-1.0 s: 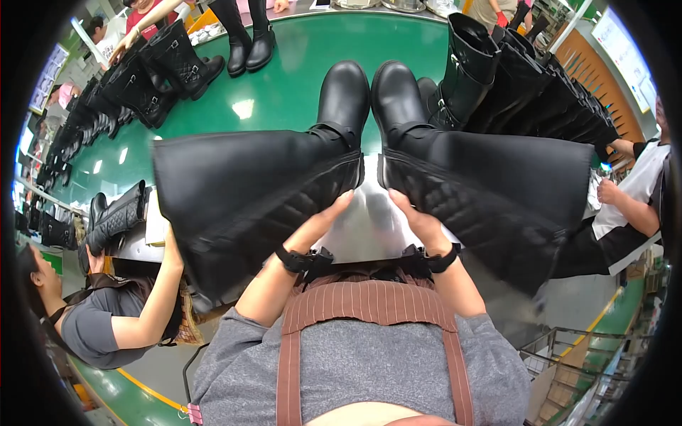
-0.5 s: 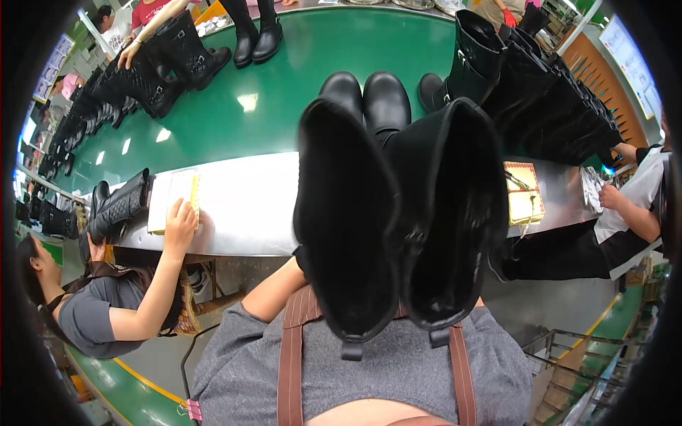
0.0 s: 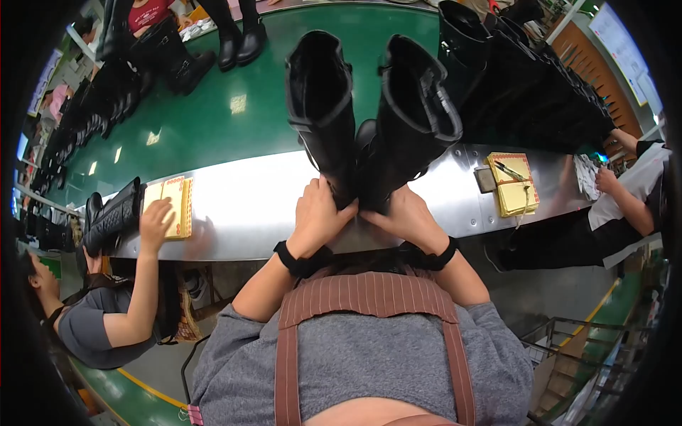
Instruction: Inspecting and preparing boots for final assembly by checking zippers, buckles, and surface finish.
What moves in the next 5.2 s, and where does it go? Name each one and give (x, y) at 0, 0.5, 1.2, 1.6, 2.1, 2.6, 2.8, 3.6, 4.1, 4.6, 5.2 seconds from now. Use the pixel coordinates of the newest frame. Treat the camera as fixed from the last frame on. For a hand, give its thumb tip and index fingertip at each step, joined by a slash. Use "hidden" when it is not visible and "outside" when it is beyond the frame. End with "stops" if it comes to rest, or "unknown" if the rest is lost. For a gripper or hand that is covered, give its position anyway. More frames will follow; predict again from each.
black quilted tall boot with buckles: (326, 122) (314, 134) (317, 124) (320, 113) (322, 121) (322, 122) (325, 123) (402, 178) (449, 208) (292, 103) (276, 81)
black quilted tall boot with buckles: (403, 126) (416, 139) (422, 148) (425, 151) (434, 154) (441, 155) (446, 154) (485, 145) (401, 112) (377, 86) (349, 62)
left hand: (353, 202)/(329, 173) (353, 212)/(341, 186) (241, 115)/(247, 98) (262, 81)/(264, 52) (280, 82)/(278, 56) (277, 89)/(268, 50) (280, 90)/(269, 50) (324, 165)/(310, 151) (320, 154)/(341, 141) (254, 157)/(285, 142) (248, 166)/(270, 146)
right hand: (371, 211)/(387, 176) (449, 58)/(447, 88) (458, 68)/(432, 77) (461, 71)/(434, 76) (464, 75)/(441, 72) (466, 86)/(443, 77) (466, 85)/(446, 75) (435, 158)/(409, 142) (452, 250)/(423, 237) (406, 136)/(373, 131) (387, 134)/(361, 128)

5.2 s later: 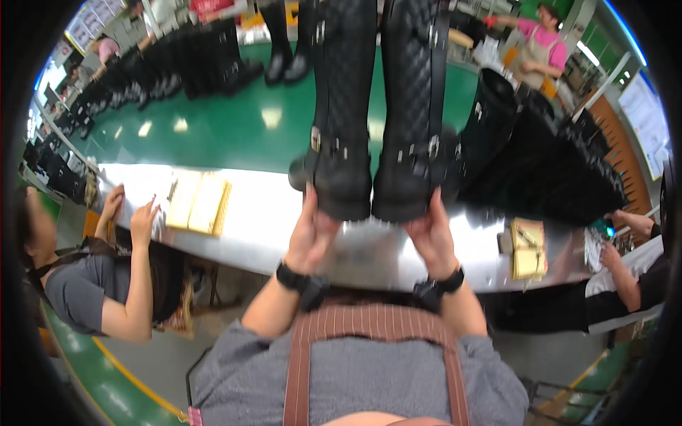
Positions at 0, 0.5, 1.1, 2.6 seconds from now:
black quilted tall boot with buckles: (341, 112) (339, 111) (367, 130) (484, 144)
black quilted tall boot with buckles: (410, 112) (412, 116) (423, 155) (532, 118)
left hand: (305, 187)/(327, 173) (307, 196)/(322, 181) (340, 201)/(357, 184) (291, 170)/(304, 169)
right hand: (437, 189)/(414, 178) (432, 201)/(410, 187) (405, 248)/(389, 187) (349, 150)/(354, 138)

